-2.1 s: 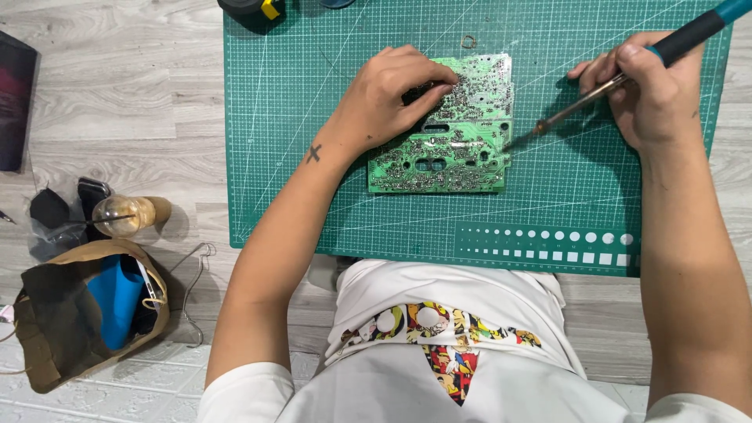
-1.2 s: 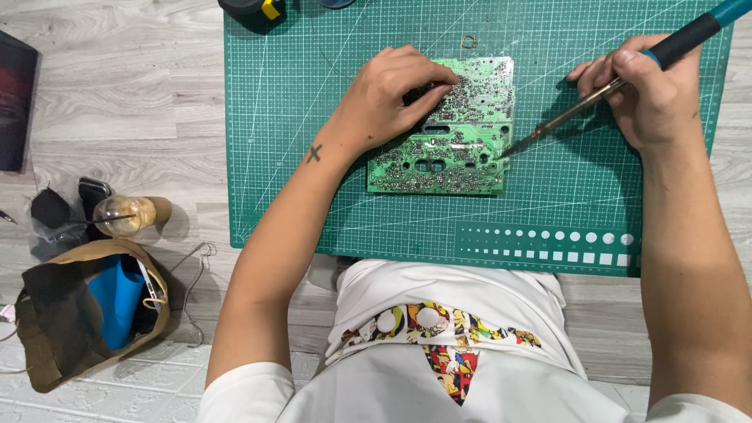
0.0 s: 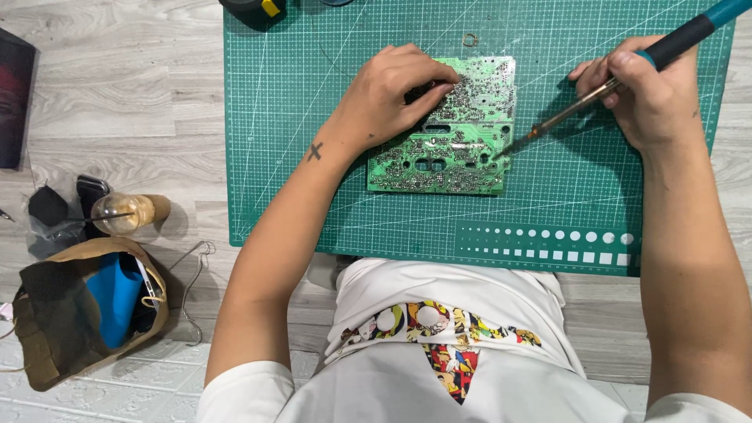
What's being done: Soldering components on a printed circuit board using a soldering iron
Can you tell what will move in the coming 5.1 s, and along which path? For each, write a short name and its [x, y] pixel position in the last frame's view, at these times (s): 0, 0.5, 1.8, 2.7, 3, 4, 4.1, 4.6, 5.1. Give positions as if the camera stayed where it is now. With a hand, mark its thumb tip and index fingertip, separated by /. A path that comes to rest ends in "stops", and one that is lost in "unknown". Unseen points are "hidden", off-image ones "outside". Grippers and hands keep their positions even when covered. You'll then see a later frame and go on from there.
teal and black soldering iron: [633, 69] [633, 70] [633, 67] [644, 57] [646, 60] [639, 59] stops
left hand: [452, 87]/[455, 82] [450, 87]/[456, 83] [450, 87]/[455, 84] [441, 77]/[445, 77] stops
right hand: [610, 56]/[611, 82] [610, 58]/[607, 82] [612, 52]/[605, 76] [631, 36]/[620, 56] [630, 40]/[622, 60] [624, 37]/[616, 57] stops

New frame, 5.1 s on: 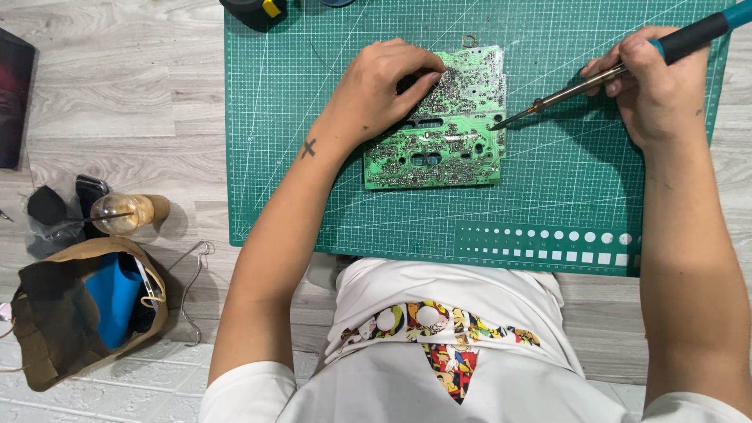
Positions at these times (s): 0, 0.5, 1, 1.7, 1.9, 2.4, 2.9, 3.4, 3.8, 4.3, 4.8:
teal and black soldering iron: [637, 61] [638, 56] [647, 52] [648, 55] [650, 54] [653, 51] [649, 56] [650, 58] [651, 58] [646, 57] [644, 53]
right hand: [621, 39]/[615, 61] [625, 32]/[621, 52] [634, 30]/[625, 54] [637, 31]/[628, 48] [637, 32]/[630, 50] [641, 30]/[636, 40] [633, 32]/[625, 54] [634, 35]/[626, 61] [634, 35]/[625, 55] [631, 33]/[623, 56] [637, 27]/[627, 50]

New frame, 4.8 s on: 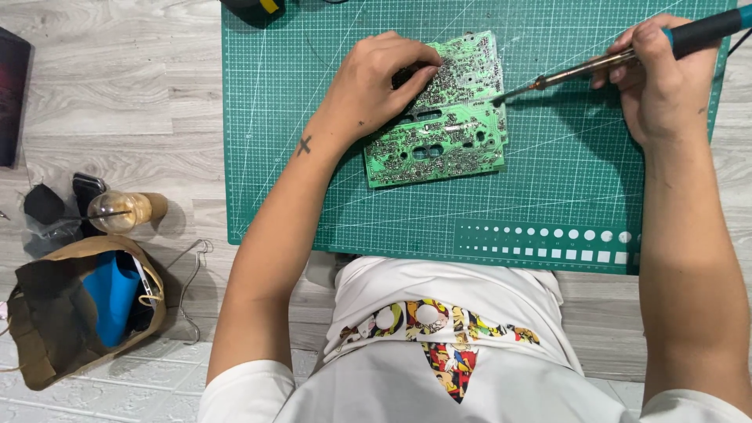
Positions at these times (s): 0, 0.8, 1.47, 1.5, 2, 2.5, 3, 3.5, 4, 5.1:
teal and black soldering iron: [646, 49] [651, 46] [643, 51] [643, 50] [642, 49] [640, 52] [637, 54] [634, 59] [629, 60] [619, 62]
right hand: [639, 23]/[628, 47] [640, 20]/[633, 40] [632, 25]/[623, 48] [629, 25]/[621, 50] [636, 25]/[629, 41] [627, 29]/[617, 51] [624, 29]/[616, 55] [617, 34]/[606, 58] [616, 39]/[598, 60] [605, 49]/[587, 59]

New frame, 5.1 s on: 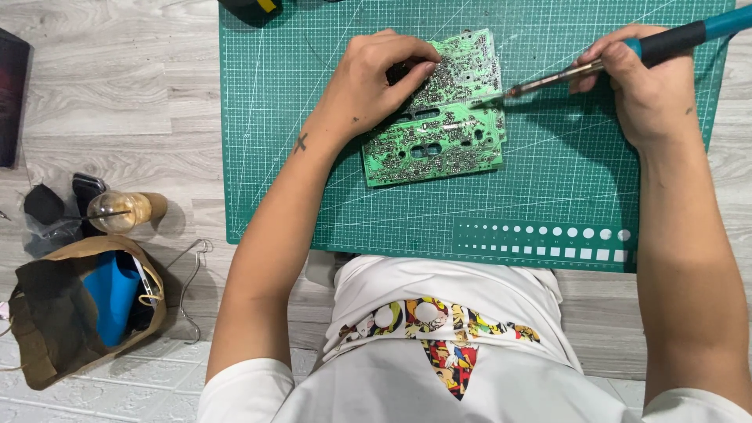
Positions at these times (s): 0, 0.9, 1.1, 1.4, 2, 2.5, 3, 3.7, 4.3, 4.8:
teal and black soldering iron: [618, 59] [613, 60] [611, 62] [611, 66] [608, 60] [607, 61] [605, 64] stops
right hand: [603, 46]/[586, 56] [600, 51]/[581, 55] [598, 57]/[578, 58] [600, 58]/[579, 65] [596, 57]/[577, 55] [593, 58]/[576, 55] [593, 65]/[573, 59] [591, 68]/[571, 63] [586, 70]/[569, 61] [591, 69]/[573, 67]

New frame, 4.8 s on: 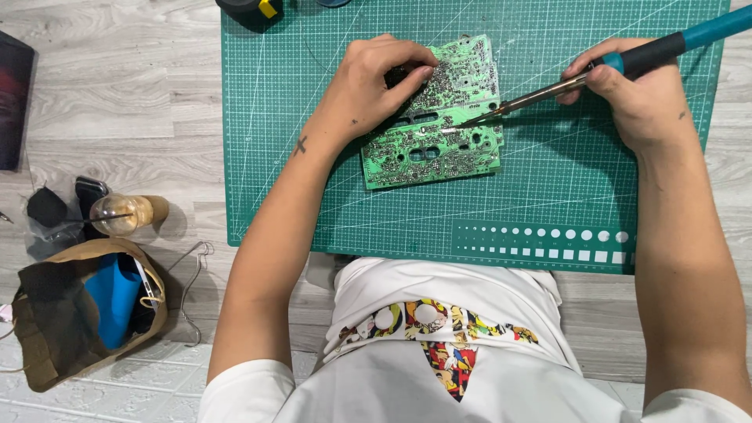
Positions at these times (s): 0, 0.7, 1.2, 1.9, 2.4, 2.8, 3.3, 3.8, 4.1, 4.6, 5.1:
teal and black soldering iron: [599, 73] [599, 73] [599, 72] [598, 69] [595, 69] [592, 71] [591, 70] [589, 70] stops
right hand: [587, 73]/[569, 71] [586, 74]/[570, 68] [585, 76]/[568, 67] [584, 56]/[567, 65] [582, 56]/[562, 63] [579, 57]/[559, 67] [580, 55]/[558, 67] [580, 58]/[556, 66] [578, 53]/[561, 61] [576, 59]/[556, 63] [577, 61]/[554, 61]

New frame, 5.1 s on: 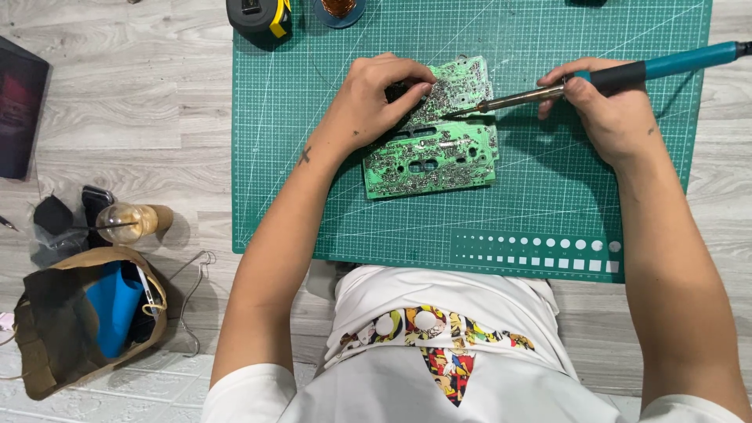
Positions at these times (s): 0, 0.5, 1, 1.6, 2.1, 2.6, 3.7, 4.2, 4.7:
green printed circuit board: [427, 129] [426, 129] [426, 129] [426, 129] [427, 129] [427, 128] [430, 134] [433, 139] [461, 127]
teal and black soldering iron: [571, 88] [570, 90] [568, 91] [567, 91] [566, 94] [564, 95] [581, 154] [589, 146] [637, 82]
left hand: [428, 84]/[431, 86] [428, 85]/[431, 86] [428, 85]/[432, 84] [428, 85]/[431, 86] [429, 86]/[432, 86] [428, 85]/[431, 86] [422, 77]/[425, 75] [416, 76]/[421, 76] [419, 98]/[424, 98]
right hand: [565, 80]/[544, 80] [563, 84]/[542, 85] [561, 85]/[540, 86] [561, 88]/[539, 88] [558, 89]/[536, 91] [559, 91]/[535, 92] [613, 146]/[558, 169] [632, 129]/[572, 155] [697, 55]/[633, 71]

